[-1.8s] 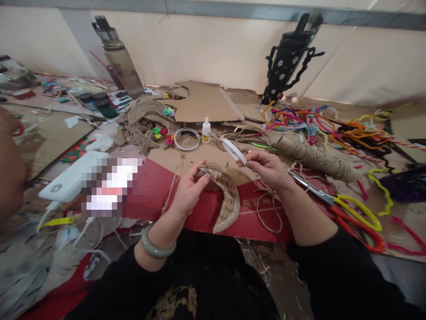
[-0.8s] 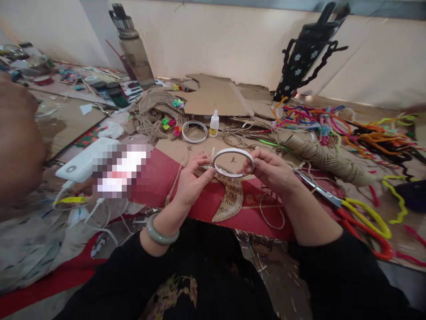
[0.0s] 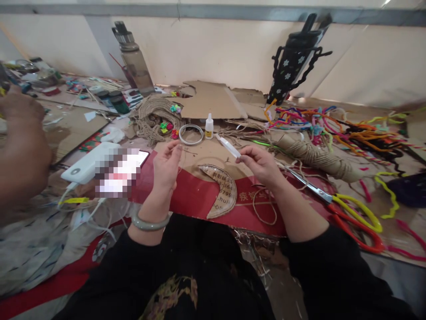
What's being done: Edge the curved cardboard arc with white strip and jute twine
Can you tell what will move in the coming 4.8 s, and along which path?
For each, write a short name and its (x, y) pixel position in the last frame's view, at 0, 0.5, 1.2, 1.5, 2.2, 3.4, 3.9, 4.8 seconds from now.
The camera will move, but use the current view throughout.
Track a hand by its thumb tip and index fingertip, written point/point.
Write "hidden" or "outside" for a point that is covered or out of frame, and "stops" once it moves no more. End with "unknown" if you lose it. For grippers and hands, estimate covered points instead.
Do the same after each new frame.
crescent-shaped cardboard arc: (227, 185) (227, 185) (226, 186) (227, 188) (234, 164) (225, 187) (229, 186) (232, 193)
white tape roll: (229, 148) (224, 161) (238, 163) (240, 167) (260, 163) (233, 164) stops
strand of jute twine: hidden hidden hidden hidden hidden hidden (238, 132) (321, 102)
left hand: (183, 145)/(180, 145) (216, 158)/(216, 157) (201, 172)/(201, 161) (204, 172)/(203, 168) (215, 151)/(208, 144) (206, 169)/(201, 159) (205, 170)/(202, 167) (207, 173)/(205, 169)
right hand: (238, 156)/(238, 159) (229, 169)/(226, 168) (248, 146)/(246, 149) (249, 148)/(246, 150) (268, 137)/(263, 144) (236, 156)/(232, 149) (234, 136)/(228, 134) (335, 73)/(345, 72)

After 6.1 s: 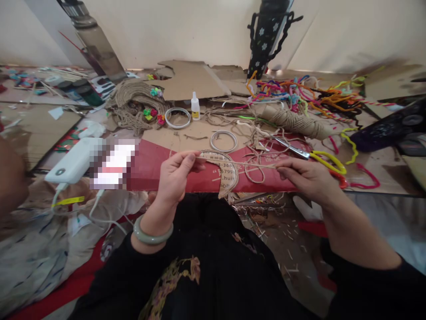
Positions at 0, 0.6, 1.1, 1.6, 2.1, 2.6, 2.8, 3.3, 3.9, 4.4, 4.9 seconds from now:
crescent-shaped cardboard arc: (227, 169) (227, 169) (227, 169) (226, 167) (228, 161) (231, 159) (229, 160) (232, 174) stops
strand of jute twine: (246, 164) (235, 188) (234, 190) (225, 161) (218, 139) (214, 135) (211, 136) (208, 141) stops
left hand: (195, 154)/(198, 154) (238, 193)/(236, 198) (234, 190)/(231, 196) (200, 161)/(196, 149) (206, 152)/(205, 143) (210, 140)/(210, 138) (210, 140)/(211, 138) (212, 145)/(211, 138) (211, 147)/(211, 139) (208, 143)/(210, 140) (209, 144)/(210, 140)
right hand: (277, 169)/(272, 171) (243, 198)/(233, 186) (236, 194)/(231, 197) unknown

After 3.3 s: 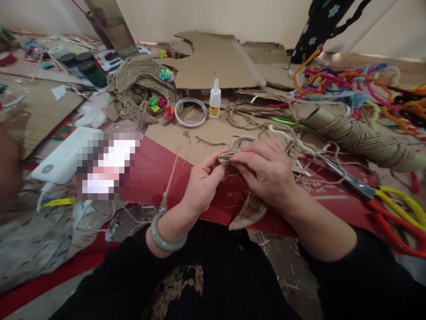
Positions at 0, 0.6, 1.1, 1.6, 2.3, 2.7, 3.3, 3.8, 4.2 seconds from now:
crescent-shaped cardboard arc: (252, 203) (253, 204) (253, 205) (253, 205) (251, 203) (250, 200) (248, 199) (250, 189) (270, 196)
strand of jute twine: (226, 156) (227, 156) (226, 157) (225, 157) (224, 157) (224, 157) (224, 156) (226, 157) (236, 163)
left hand: (231, 163)/(231, 150) (229, 165)/(231, 152) (226, 161)/(229, 153) (228, 162)/(229, 152) (225, 160)/(228, 152) (221, 159)/(224, 151) (220, 159)/(222, 152) (219, 160)/(223, 152) (235, 169)/(233, 162)
right hand: (234, 160)/(229, 161) (235, 160)/(230, 162) (234, 161)/(229, 163) (234, 161)/(229, 163) (232, 161)/(231, 163) (235, 159)/(232, 163) (234, 159)/(235, 164) (235, 161)/(229, 159) (244, 166)/(238, 164)

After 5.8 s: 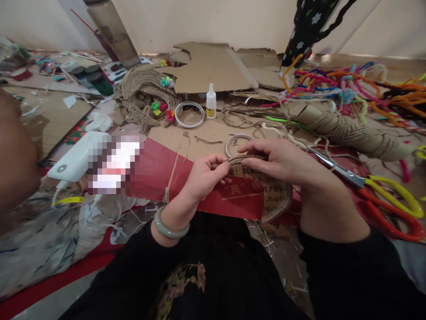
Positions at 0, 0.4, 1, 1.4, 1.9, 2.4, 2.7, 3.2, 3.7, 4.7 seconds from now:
crescent-shaped cardboard arc: (274, 189) (277, 189) (269, 190) (267, 191) (268, 191) (270, 196) (236, 168) (233, 163) stops
strand of jute twine: (236, 158) (236, 160) (232, 157) (232, 156) (232, 156) (231, 160) (229, 156) (230, 152) stops
left hand: (236, 164)/(228, 167) (237, 166)/(232, 168) (231, 161)/(229, 166) (228, 161)/(228, 167) (231, 161)/(228, 166) (236, 163)/(233, 166) (232, 159)/(230, 163) (228, 159)/(226, 163) stops
right hand: (242, 160)/(235, 155) (246, 159)/(239, 160) (241, 157)/(239, 159) (242, 156)/(242, 160) (241, 153)/(240, 157) (237, 159)/(236, 162) (238, 156)/(235, 159) (242, 152)/(238, 152) (240, 151)/(241, 154) (234, 156)/(238, 157)

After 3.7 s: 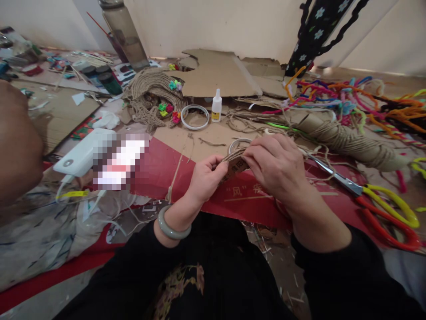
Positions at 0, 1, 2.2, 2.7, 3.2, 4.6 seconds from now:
right hand: (245, 154)/(245, 157) (238, 159)/(241, 160) (242, 157)/(238, 150) (243, 158)/(238, 154) (242, 155)/(243, 159) (248, 156)/(249, 157)

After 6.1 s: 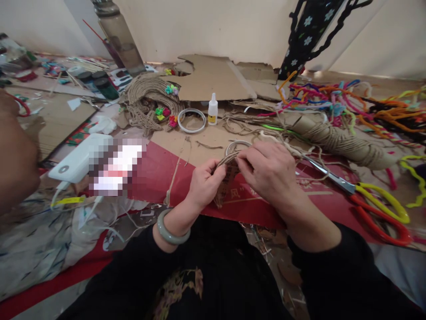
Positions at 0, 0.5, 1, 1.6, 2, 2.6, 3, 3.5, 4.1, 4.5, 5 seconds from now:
crescent-shaped cardboard arc: (229, 172) (229, 176) (228, 185) (227, 176) (228, 176) (229, 176) (229, 178) (225, 187) (224, 180) stops
left hand: (225, 166)/(227, 172) (227, 163)/(226, 174) (231, 165)/(231, 175) (223, 161)/(223, 172) (225, 163)/(224, 173) (226, 163)/(225, 174) (229, 165)/(230, 163) (232, 166)/(231, 173) (224, 162)/(225, 166) stops
right hand: (239, 156)/(243, 162) (239, 159)/(240, 163) (235, 163)/(236, 168) (240, 159)/(238, 160) (242, 156)/(240, 159) (244, 153)/(241, 159) (242, 156)/(243, 162) (235, 164)/(237, 167) (239, 161)/(237, 161) (240, 159)/(239, 162) (239, 160)/(235, 159)

